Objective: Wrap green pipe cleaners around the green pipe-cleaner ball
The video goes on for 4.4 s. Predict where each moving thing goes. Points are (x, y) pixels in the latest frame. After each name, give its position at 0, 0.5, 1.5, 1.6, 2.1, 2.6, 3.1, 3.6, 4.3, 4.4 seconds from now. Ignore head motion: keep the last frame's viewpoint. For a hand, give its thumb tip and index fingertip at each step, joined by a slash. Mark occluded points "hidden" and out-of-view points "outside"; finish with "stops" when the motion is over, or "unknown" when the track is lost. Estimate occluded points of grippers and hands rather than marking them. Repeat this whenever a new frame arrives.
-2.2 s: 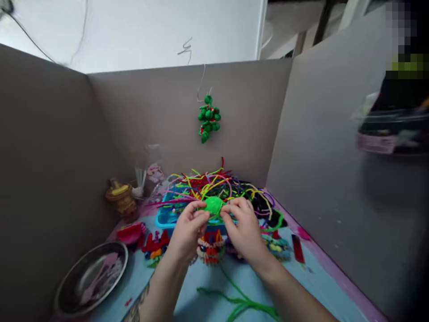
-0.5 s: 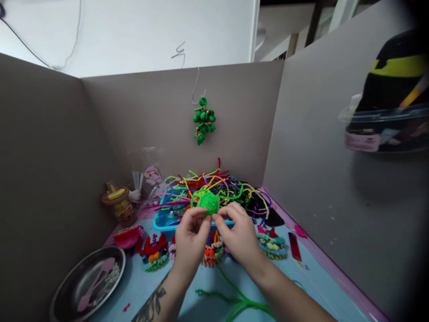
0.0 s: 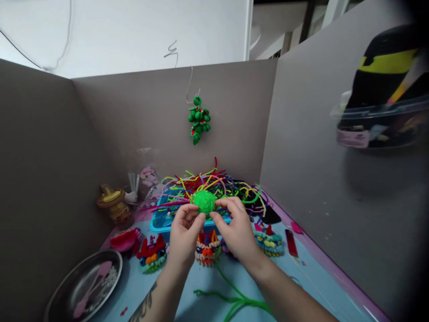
green pipe-cleaner ball with trailing strand: (204, 201) (206, 203) (204, 204) (203, 202) (204, 204) (207, 211) (209, 207) (208, 207) (204, 204) (205, 205)
right hand: (214, 212)/(214, 207) (212, 213)/(213, 216) (215, 212)/(214, 215) (215, 210)/(214, 213) (217, 212)/(215, 215) (218, 214)/(218, 215) (219, 209)/(220, 215) (218, 211)/(219, 217) (214, 214)/(214, 217) (213, 215)/(209, 215)

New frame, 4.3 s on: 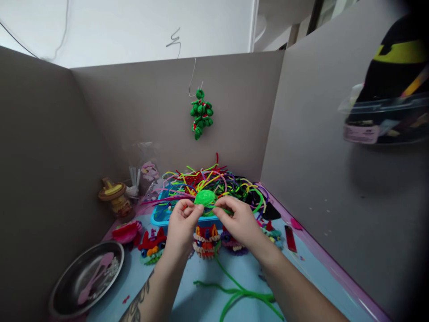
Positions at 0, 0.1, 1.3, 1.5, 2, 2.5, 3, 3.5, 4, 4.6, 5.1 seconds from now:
green pipe-cleaner ball with trailing strand: (205, 199) (206, 199) (204, 198) (205, 199) (207, 203) (211, 203) (211, 204) (208, 205) (198, 201) (195, 200) (202, 203)
left hand: (204, 204)/(193, 207) (205, 204)/(195, 206) (201, 204)/(186, 205) (200, 207)/(187, 207) (203, 208)/(192, 207) (209, 208)/(197, 204) (208, 207)/(198, 201) (215, 216)/(212, 205) (203, 208)/(198, 199) (192, 207)/(190, 197) (200, 209)/(197, 200)
right hand: (215, 208)/(215, 211) (214, 209)/(210, 209) (211, 212)/(209, 214) (212, 216)/(212, 222) (215, 211)/(214, 212) (217, 206)/(221, 212) (217, 205)/(221, 212) (214, 207)/(217, 215) (227, 198)/(223, 200) (240, 193)/(232, 180) (238, 188)/(233, 186)

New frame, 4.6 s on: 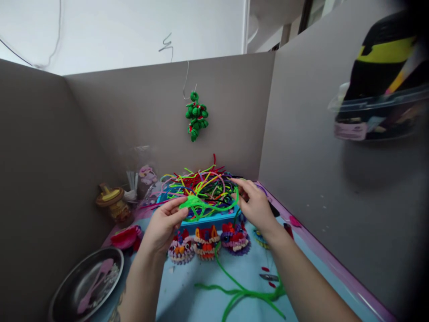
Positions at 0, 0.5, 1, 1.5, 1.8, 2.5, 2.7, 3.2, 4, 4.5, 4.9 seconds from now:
green pipe-cleaner ball with trailing strand: (192, 202) (200, 205) (202, 208) (201, 204) (200, 202) (191, 196) (186, 196) (189, 198) (198, 200) (203, 204) (205, 204)
left hand: (190, 209)/(187, 199) (197, 211)/(195, 202) (202, 212)/(199, 203) (200, 212)/(197, 202) (200, 210)/(196, 201) (191, 204)/(184, 197) (189, 204)/(182, 196) (192, 204)/(183, 197) (196, 206)/(191, 197) (207, 211)/(202, 203) (208, 211)/(206, 205)
right hand: (237, 194)/(229, 181) (235, 188)/(230, 186) (217, 205)/(213, 203) (219, 198)/(219, 198) (215, 202)/(218, 202) (206, 217)/(210, 192) (203, 214)/(210, 207) (198, 218)/(201, 219) (206, 264)/(207, 266) (213, 208)/(210, 210) (213, 204)/(213, 211)

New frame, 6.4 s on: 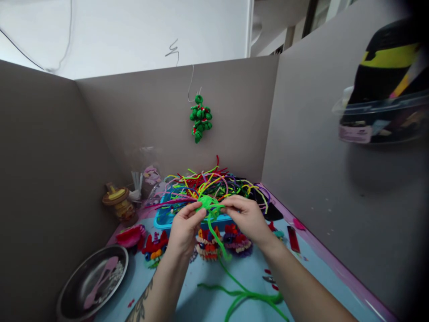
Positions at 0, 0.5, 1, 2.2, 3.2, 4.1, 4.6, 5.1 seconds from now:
green pipe-cleaner ball with trailing strand: (208, 205) (199, 200) (199, 200) (207, 205) (204, 201) (207, 201) (211, 205) (211, 205)
left hand: (207, 209)/(201, 205) (202, 207)/(195, 202) (201, 206)/(195, 201) (213, 214)/(205, 208) (203, 207)/(202, 202) (205, 208)/(202, 202) (211, 211)/(209, 205) (208, 208)/(199, 194)
right hand: (222, 207)/(217, 209) (225, 204)/(221, 200) (209, 237)/(206, 250) (220, 211)/(215, 211) (216, 207)/(215, 210) (225, 200)/(221, 204) (217, 208)/(218, 209) (219, 204)/(217, 206)

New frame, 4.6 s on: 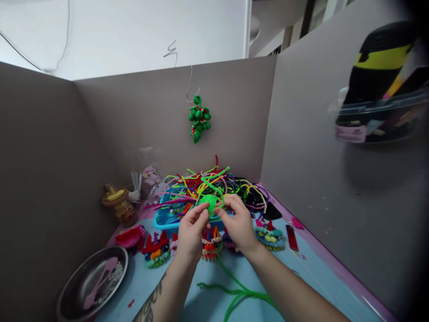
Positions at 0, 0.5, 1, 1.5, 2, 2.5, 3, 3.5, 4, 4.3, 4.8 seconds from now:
left hand: (210, 211)/(209, 205) (207, 208)/(198, 194) (208, 207)/(194, 200) (209, 209)/(198, 201) (211, 213)/(207, 205) (211, 213)/(207, 204) (212, 217)/(208, 206) (215, 214)/(204, 204) (214, 214)/(209, 206) stops
right hand: (216, 207)/(217, 208) (218, 203)/(216, 206) (216, 203)/(214, 204) (214, 206)/(218, 213) (222, 211)/(217, 208) (219, 205)/(219, 202) (217, 205)/(220, 212) (222, 197)/(220, 204) (218, 201)/(219, 211) stops

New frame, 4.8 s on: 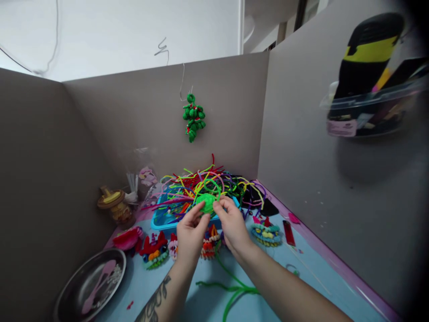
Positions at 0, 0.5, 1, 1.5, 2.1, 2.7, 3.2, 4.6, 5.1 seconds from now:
green pipe-cleaner ball with trailing strand: (206, 204) (205, 205) (204, 205) (197, 202) (208, 215) (190, 201) (201, 203) (202, 202) (194, 200)
left hand: (211, 214)/(205, 204) (210, 214)/(205, 206) (209, 213)/(204, 205) (199, 208)/(195, 201) (200, 217)/(200, 211) (190, 204)/(185, 198) (199, 207)/(195, 201) (201, 211)/(197, 204) (194, 211)/(189, 204)
right hand: (214, 201)/(215, 210) (213, 203)/(214, 212) (213, 203)/(213, 212) (219, 197)/(218, 200) (226, 212)/(225, 212) (233, 191)/(232, 194) (225, 203)/(220, 203) (202, 225)/(210, 184) (202, 217)/(216, 212)

